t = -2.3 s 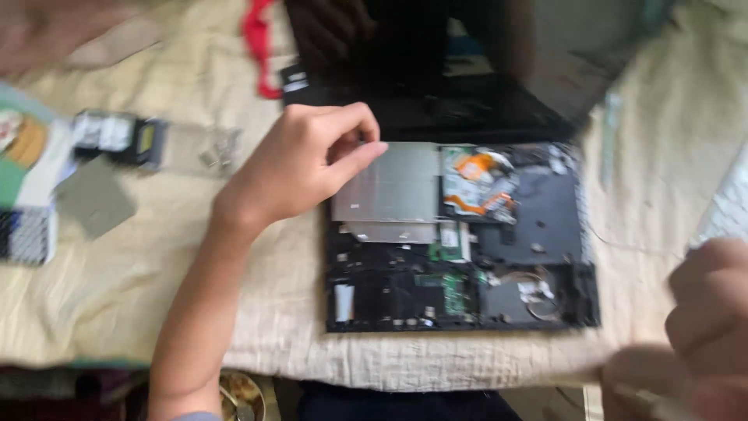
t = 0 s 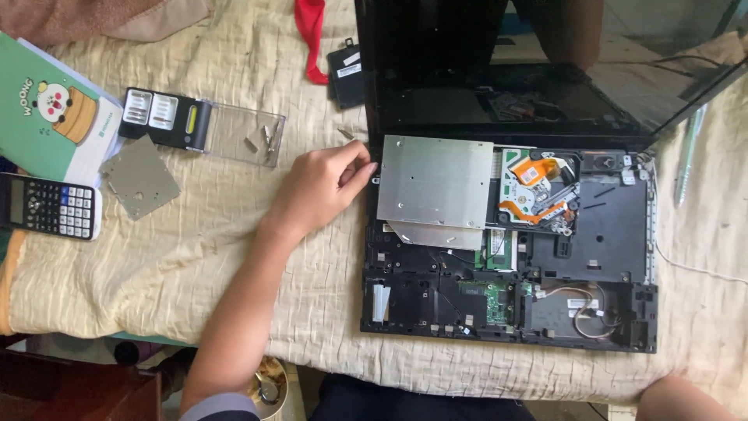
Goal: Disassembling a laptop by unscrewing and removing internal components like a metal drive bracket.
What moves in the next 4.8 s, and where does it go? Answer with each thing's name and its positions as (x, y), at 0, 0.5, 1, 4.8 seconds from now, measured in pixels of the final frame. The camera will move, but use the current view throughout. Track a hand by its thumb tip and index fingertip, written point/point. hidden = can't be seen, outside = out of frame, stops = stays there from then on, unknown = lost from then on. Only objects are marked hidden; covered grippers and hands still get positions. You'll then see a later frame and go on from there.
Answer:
left hand: (371, 167)/(364, 170) (368, 161)/(359, 165) (412, 156)/(406, 165) (495, 153)/(497, 156)

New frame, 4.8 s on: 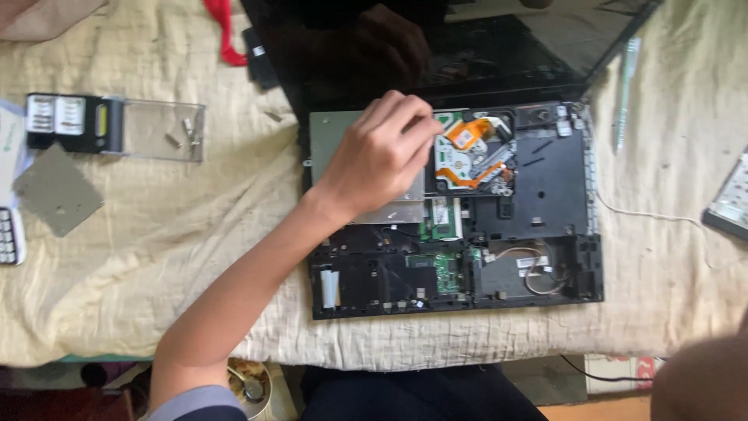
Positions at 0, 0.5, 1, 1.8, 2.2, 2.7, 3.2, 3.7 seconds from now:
white precision screwdriver: hidden (558, 139) (564, 118) (530, 122) (522, 122) (517, 116) (524, 119) (539, 118)
left hand: (429, 131)/(431, 134) (423, 134)/(435, 127) (366, 146)/(378, 142) (364, 150)/(376, 148) (360, 149)/(371, 148) (356, 152)/(366, 149) (356, 154)/(365, 150) (356, 151)/(370, 154)

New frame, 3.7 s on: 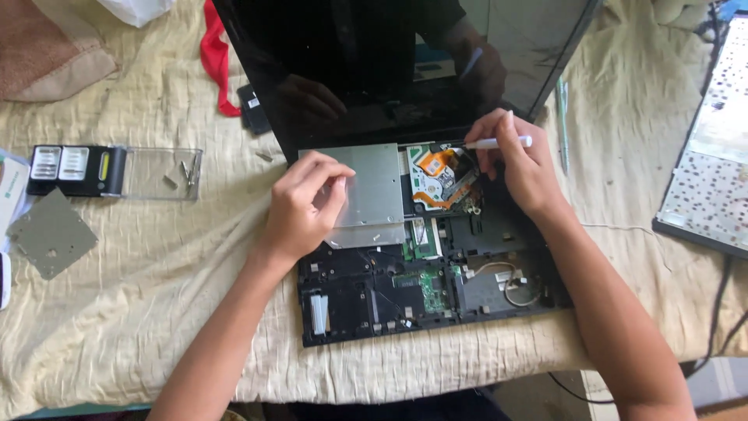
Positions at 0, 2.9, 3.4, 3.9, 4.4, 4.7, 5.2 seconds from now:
white precision screwdriver: (493, 143) (501, 154) (494, 147) (500, 155) (503, 158) (502, 159) (493, 158)
left hand: (342, 174)/(354, 176) outside (350, 180)/(350, 199) (341, 177)/(342, 200) (330, 186)/(334, 195) (332, 187)/(336, 193) (300, 172)/(316, 184)
right hand: (509, 110)/(472, 136) (506, 116)/(470, 142) (481, 118)/(456, 140) (488, 123)/(462, 144) (497, 136)/(477, 144) (497, 136)/(478, 142) (485, 136)/(463, 146)

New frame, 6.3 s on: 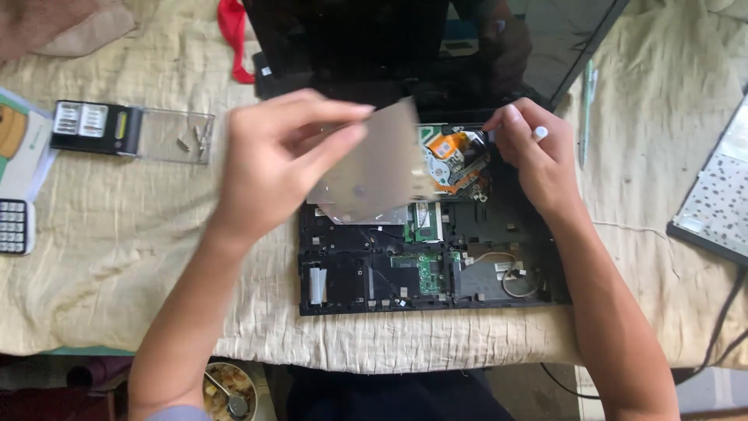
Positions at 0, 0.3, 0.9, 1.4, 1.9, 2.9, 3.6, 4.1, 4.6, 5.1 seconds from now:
small square metal plate with holes: (372, 161) (459, 144) (454, 107) (462, 109) (449, 118) (450, 142) (455, 148) stops
white precision screwdriver: (528, 137) (533, 145) (546, 134) (554, 126) (538, 134) (537, 144) (543, 126) (542, 126) (540, 127) (529, 137)
left hand: (362, 135)/(366, 111) (450, 114)/(446, 93) (418, 102)/(419, 91) (434, 113)/(438, 122) (420, 117)/(426, 121) (414, 187)/(442, 97) (427, 188)/(443, 132) (428, 184)/(451, 129) (434, 185)/(449, 132) (433, 185)/(444, 131)
right hand: (511, 111)/(490, 131) (486, 133)/(484, 144) (509, 117)/(493, 132) (515, 114)/(504, 121) (497, 130)/(489, 142) (495, 154)/(491, 164) (510, 118)/(497, 140) (513, 114)/(497, 142) (513, 114)/(495, 142) (494, 130)/(491, 141)

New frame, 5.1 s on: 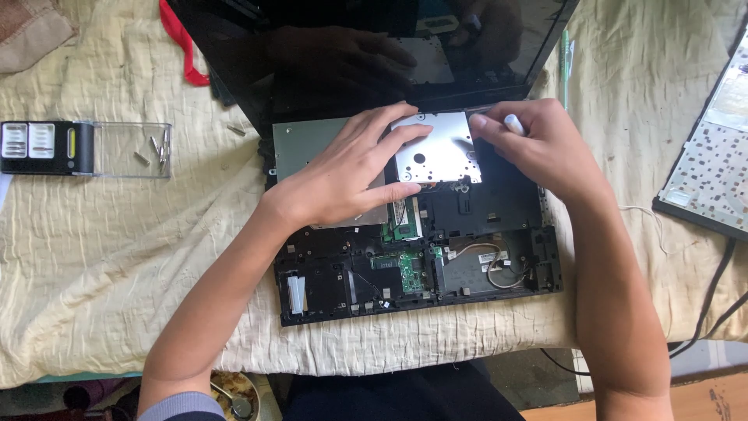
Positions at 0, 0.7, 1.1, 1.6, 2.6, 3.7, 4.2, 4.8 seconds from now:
white precision screwdriver: (514, 126) (496, 130) (488, 127) (491, 129) (505, 121) (491, 125) stops
left hand: (414, 188)/(421, 128) (407, 196)/(426, 129) (407, 191)/(427, 128) (407, 196)/(422, 129) (399, 192)/(420, 135) (406, 170)/(418, 122) (401, 187)/(417, 126) (395, 194)/(418, 125)
right hand: (474, 123)/(475, 133) (468, 137)/(473, 134) (466, 133)/(466, 109) (468, 132)/(467, 106) (482, 119)/(474, 110) (476, 127)/(468, 112) stops

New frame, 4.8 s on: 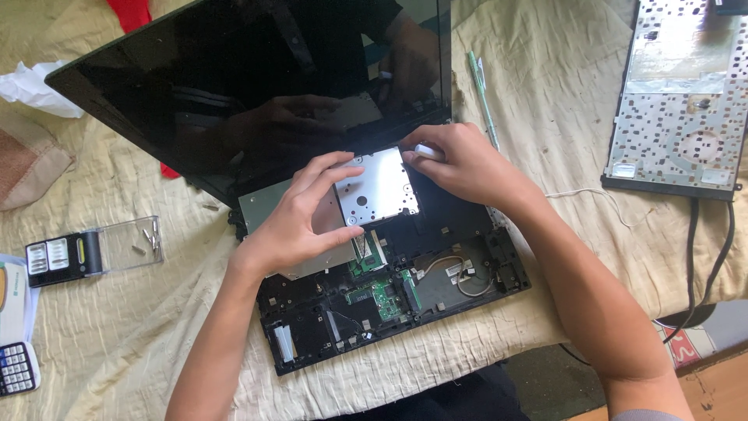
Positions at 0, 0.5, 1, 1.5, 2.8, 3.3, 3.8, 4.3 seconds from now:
small square metal plate with holes: (376, 186) (363, 191) (350, 196) (341, 196) (407, 181) (400, 177) (405, 185) (400, 184)
white precision screwdriver: (428, 152) (429, 151) (427, 151) (427, 152) (466, 121) (470, 123) (464, 127) (454, 135)
left hand: (359, 235)/(361, 171) (343, 241)/(351, 171) (330, 245)/(339, 176) (321, 245)/(328, 172) (393, 228)/(396, 170) (392, 221)/(388, 164) (394, 230)/(392, 173) (390, 229)/(388, 173)
right hand: (412, 157)/(407, 144) (413, 157)/(406, 145) (411, 158)/(407, 145) (411, 158)/(405, 146) (446, 125)/(440, 117) (451, 129)/(444, 118) (447, 133)/(441, 125) (442, 144)/(432, 137)

